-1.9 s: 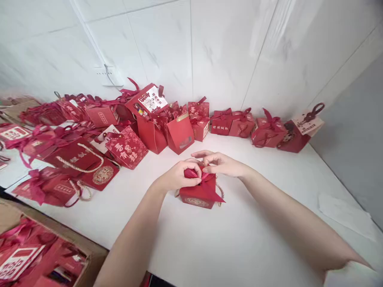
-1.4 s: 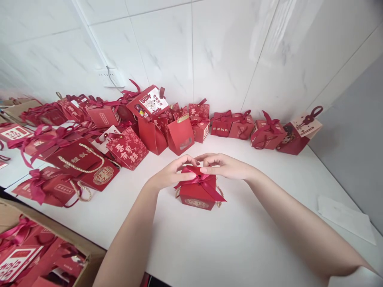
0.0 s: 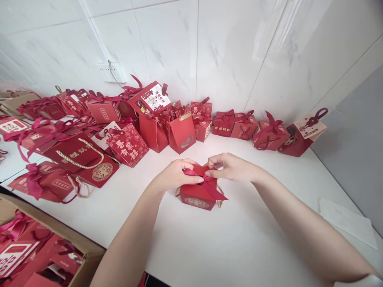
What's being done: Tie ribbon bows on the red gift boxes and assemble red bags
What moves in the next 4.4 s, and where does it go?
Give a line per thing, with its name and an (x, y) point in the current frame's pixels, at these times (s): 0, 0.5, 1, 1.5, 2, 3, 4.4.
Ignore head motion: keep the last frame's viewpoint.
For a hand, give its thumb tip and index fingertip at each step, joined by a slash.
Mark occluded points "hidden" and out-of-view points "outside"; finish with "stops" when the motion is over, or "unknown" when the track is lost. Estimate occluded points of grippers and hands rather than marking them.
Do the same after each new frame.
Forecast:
left hand: (205, 181)/(191, 183) (205, 185)/(184, 180) (195, 164)/(187, 178) (205, 179)/(196, 174) (204, 182)/(198, 180) (205, 184)/(200, 183) (196, 169)/(199, 173)
right hand: (207, 174)/(216, 175) (209, 171)/(216, 173) (209, 164)/(217, 175) (210, 174)/(206, 183) (204, 164)/(198, 174) (206, 164)/(201, 174) (207, 175)/(204, 175)

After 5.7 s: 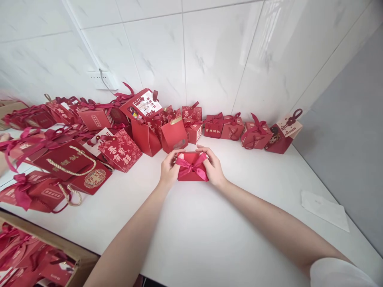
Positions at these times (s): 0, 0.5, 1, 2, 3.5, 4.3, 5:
left hand: (182, 154)/(185, 152) (180, 155)/(184, 154) (181, 156)/(184, 149) (180, 165)/(185, 152) (180, 156)/(185, 155) (180, 155)/(185, 158) (180, 163)/(185, 154)
right hand: (200, 154)/(196, 152) (202, 155)/(197, 152) (204, 156)/(199, 151) (206, 164)/(199, 155) (202, 158)/(197, 155) (202, 156)/(197, 157) (203, 164)/(198, 156)

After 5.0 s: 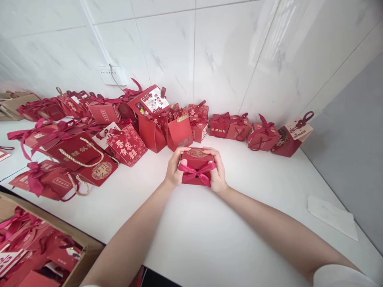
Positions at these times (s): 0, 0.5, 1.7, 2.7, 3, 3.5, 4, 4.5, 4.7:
red gift box with gold emblem and ribbon bow: (196, 167) (197, 167) (195, 168) (194, 175) (191, 179) (196, 175) (197, 175) stops
left hand: (186, 159)/(191, 151) (186, 164)/(191, 151) (186, 152)/(188, 156) (185, 163)/(194, 155) (186, 158)/(190, 158) (184, 152)/(178, 165) (184, 152)/(181, 165) (184, 163)/(188, 161) (176, 159)/(179, 155)
right hand: (208, 162)/(204, 153) (210, 165)/(205, 155) (202, 151)/(198, 158) (203, 156)/(201, 159) (201, 157)/(200, 162) (205, 153)/(207, 149) (207, 153)/(207, 150) (201, 156)/(199, 156) (205, 161)/(200, 158)

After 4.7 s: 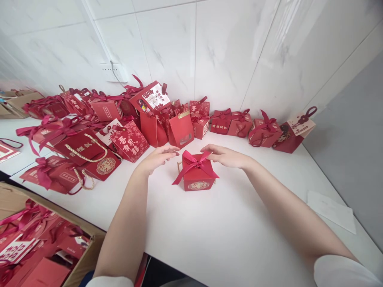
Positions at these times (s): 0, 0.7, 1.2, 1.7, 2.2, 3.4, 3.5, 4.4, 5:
left hand: (177, 154)/(180, 151) (194, 156)/(197, 153) (194, 156)/(190, 160) (200, 161)/(188, 160) (201, 165)/(193, 158) (202, 163)/(197, 157) (202, 165)/(197, 158) (203, 160)/(199, 159) (192, 189)/(194, 146)
right hand: (205, 156)/(201, 154) (205, 170)/(194, 161) (202, 171)/(197, 170) (214, 175)/(211, 182) (217, 186)/(215, 198) (211, 179)/(221, 186) (209, 181)/(219, 189) (228, 192)/(228, 188) (221, 186)/(204, 157)

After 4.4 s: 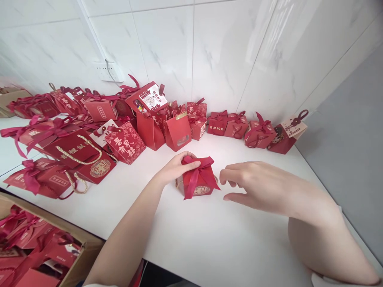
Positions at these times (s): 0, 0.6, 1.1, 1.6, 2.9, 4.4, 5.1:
red gift box with gold emblem and ribbon bow: (197, 179) (199, 173) (198, 150) (201, 151) (196, 178) stops
left hand: (201, 162)/(197, 161) (191, 191)/(192, 148) (192, 164)/(187, 131) (196, 169)/(187, 130) (182, 187)/(190, 154) (185, 161)/(175, 171) (183, 164)/(182, 165)
right hand: (227, 194)/(227, 190) (219, 188)/(203, 159) (218, 160)/(206, 129) (219, 167)/(210, 126) (223, 182)/(210, 153) (210, 168)/(212, 174) (215, 168)/(216, 174)

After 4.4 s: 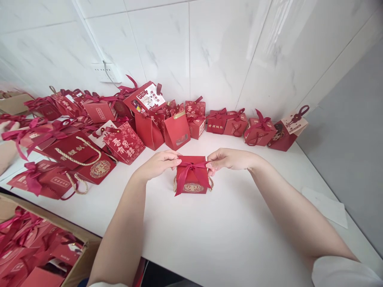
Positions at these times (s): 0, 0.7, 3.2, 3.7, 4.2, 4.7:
red gift box with gold emblem and ribbon bow: (192, 175) (194, 176) (181, 160) (164, 192) (183, 150) (197, 150)
left hand: (183, 160)/(172, 171) (180, 163)/(180, 164) unknown
right hand: (207, 167)/(210, 173) (212, 167)/(214, 173) (191, 178)/(188, 168) (181, 223)/(175, 216) (191, 172)/(189, 160) (199, 155)/(210, 136)

